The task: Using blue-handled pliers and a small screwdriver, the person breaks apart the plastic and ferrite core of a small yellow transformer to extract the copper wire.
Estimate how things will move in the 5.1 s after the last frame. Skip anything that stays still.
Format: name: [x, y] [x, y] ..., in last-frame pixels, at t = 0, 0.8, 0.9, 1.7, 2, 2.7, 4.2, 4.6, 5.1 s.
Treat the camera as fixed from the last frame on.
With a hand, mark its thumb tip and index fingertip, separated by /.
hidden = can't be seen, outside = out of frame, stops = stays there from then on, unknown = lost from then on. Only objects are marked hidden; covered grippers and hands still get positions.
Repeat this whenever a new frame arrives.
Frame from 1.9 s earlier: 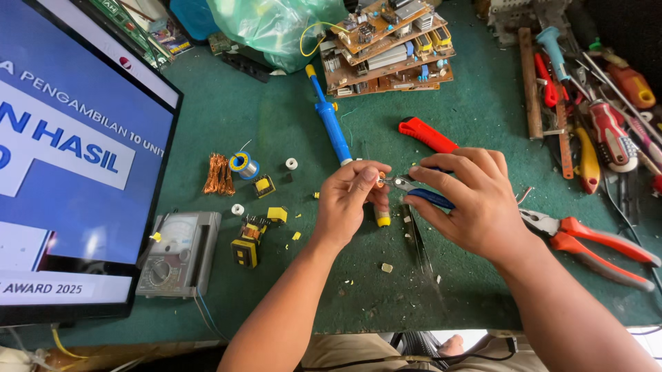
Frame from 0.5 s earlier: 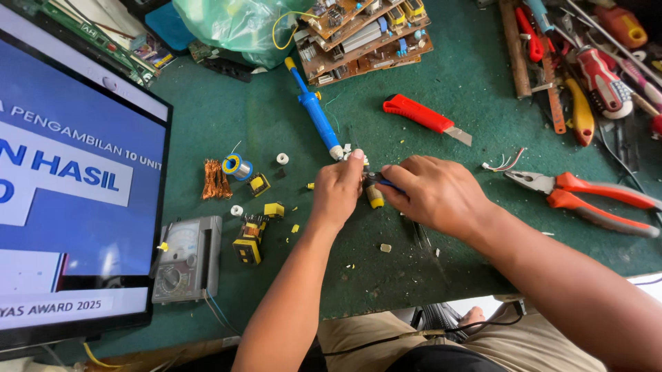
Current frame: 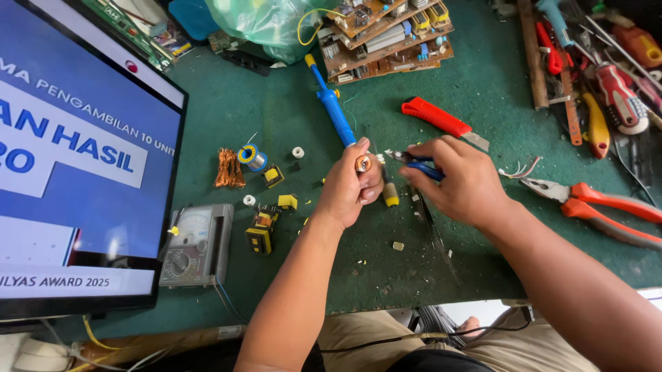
blue-handled cutting pliers: [419, 164] [422, 151] [422, 171] [411, 176] [427, 169] [437, 159] [445, 151] [434, 158] [425, 163]
small transformer bobbin with copper winding: [363, 163] [373, 162] [373, 164] [383, 173] [372, 165] [388, 148] [387, 150] [387, 153] [385, 160]
left hand: [367, 138]/[361, 179] [366, 144]/[375, 172] [366, 143]/[373, 171] [375, 154]/[375, 184] [363, 146]/[381, 175] [389, 160]/[384, 142] [375, 150]/[393, 140] [378, 143]/[400, 153] [378, 144]/[391, 167]
right hand: [405, 170]/[408, 152] [408, 178]/[386, 153] [406, 177]/[404, 140] [404, 181]/[401, 162] [407, 173]/[404, 151] [417, 166]/[422, 137] [423, 151]/[429, 127] [419, 156]/[421, 135] [412, 162]/[411, 145]

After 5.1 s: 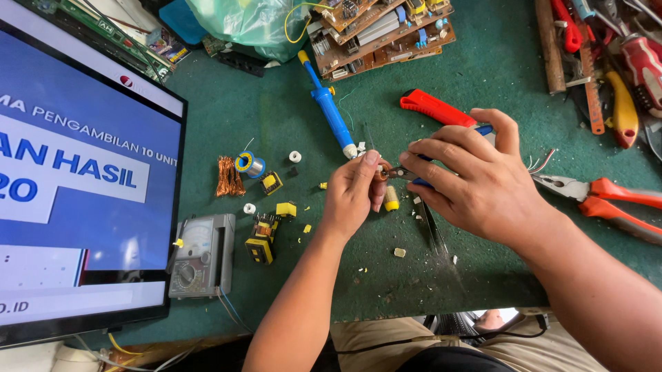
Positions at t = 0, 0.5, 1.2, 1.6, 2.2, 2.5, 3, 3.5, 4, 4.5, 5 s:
blue-handled cutting pliers: [420, 180] [421, 181] [415, 189] [408, 191] [429, 174] [435, 171] [434, 173] stops
small transformer bobbin with copper winding: [381, 172] [385, 173] [383, 178] [384, 181] [383, 158] [380, 158] [379, 159] [385, 164] [379, 159] [383, 166] [381, 167]
left hand: [371, 155]/[389, 177] [381, 160]/[395, 179] [373, 162]/[387, 177] [373, 164]/[387, 181] [377, 164]/[390, 145] [371, 160]/[387, 146] [373, 163]/[382, 149] [380, 169]/[386, 155] [374, 163]/[381, 146] [394, 178]/[383, 159] [396, 175]/[384, 155]
right hand: [405, 179]/[403, 161] [410, 181]/[412, 165] [402, 190]/[399, 168] [399, 195]/[402, 177] [408, 184]/[410, 152] [417, 176]/[406, 148] [415, 175]/[417, 149] [415, 183]/[418, 158] [418, 178]/[422, 164] [417, 185]/[419, 156] [413, 183]/[415, 157]

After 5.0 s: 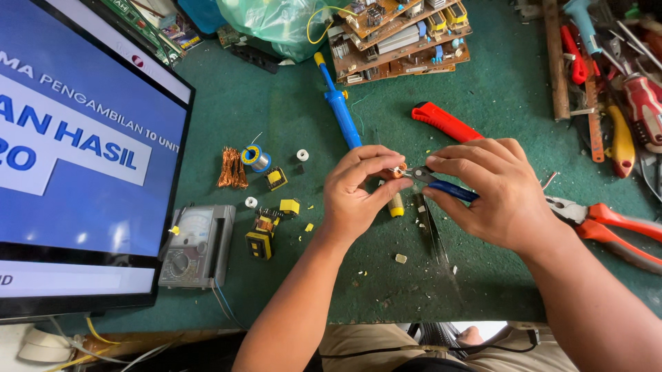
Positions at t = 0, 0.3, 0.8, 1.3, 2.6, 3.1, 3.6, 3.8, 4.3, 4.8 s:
blue-handled cutting pliers: [443, 184] [439, 184] [438, 184] [467, 178] [470, 178] [460, 175] [458, 164] [449, 174] [441, 180] [441, 183]
small transformer bobbin with copper winding: [395, 172] [395, 174] [396, 170] [408, 173] [415, 181] [417, 183] [398, 166] [393, 162] [392, 162] [400, 164]
left hand: [409, 181]/[401, 160] [409, 181]/[402, 161] [408, 181]/[404, 159] [412, 188]/[412, 165] [424, 197]/[413, 178] [418, 198]/[414, 179] [397, 176]/[395, 155] [393, 172]/[390, 152] [393, 173]/[387, 152] [402, 179]/[394, 163]
right hand: [425, 191]/[430, 166] [421, 192]/[427, 170] [422, 190]/[429, 170] [438, 178]/[448, 161] [433, 182]/[447, 162] [429, 180]/[440, 160] [442, 174]/[451, 141] [431, 176]/[432, 146] [426, 181]/[430, 158] [430, 182]/[432, 168]

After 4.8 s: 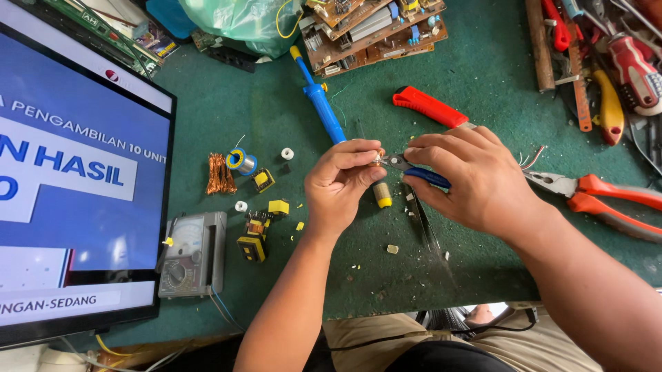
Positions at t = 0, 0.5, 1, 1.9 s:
blue-handled cutting pliers: [420, 173] [418, 178] [401, 186] [414, 177]
small transformer bobbin with copper winding: [379, 156] [378, 164] [373, 174] [356, 168]
left hand: [383, 172]/[372, 156] [386, 176]/[377, 155] [362, 150]/[376, 179] [344, 139]/[369, 176]
right hand: [410, 172]/[410, 158] [411, 179]/[415, 168] [397, 187]/[401, 180] [397, 178]/[389, 160]

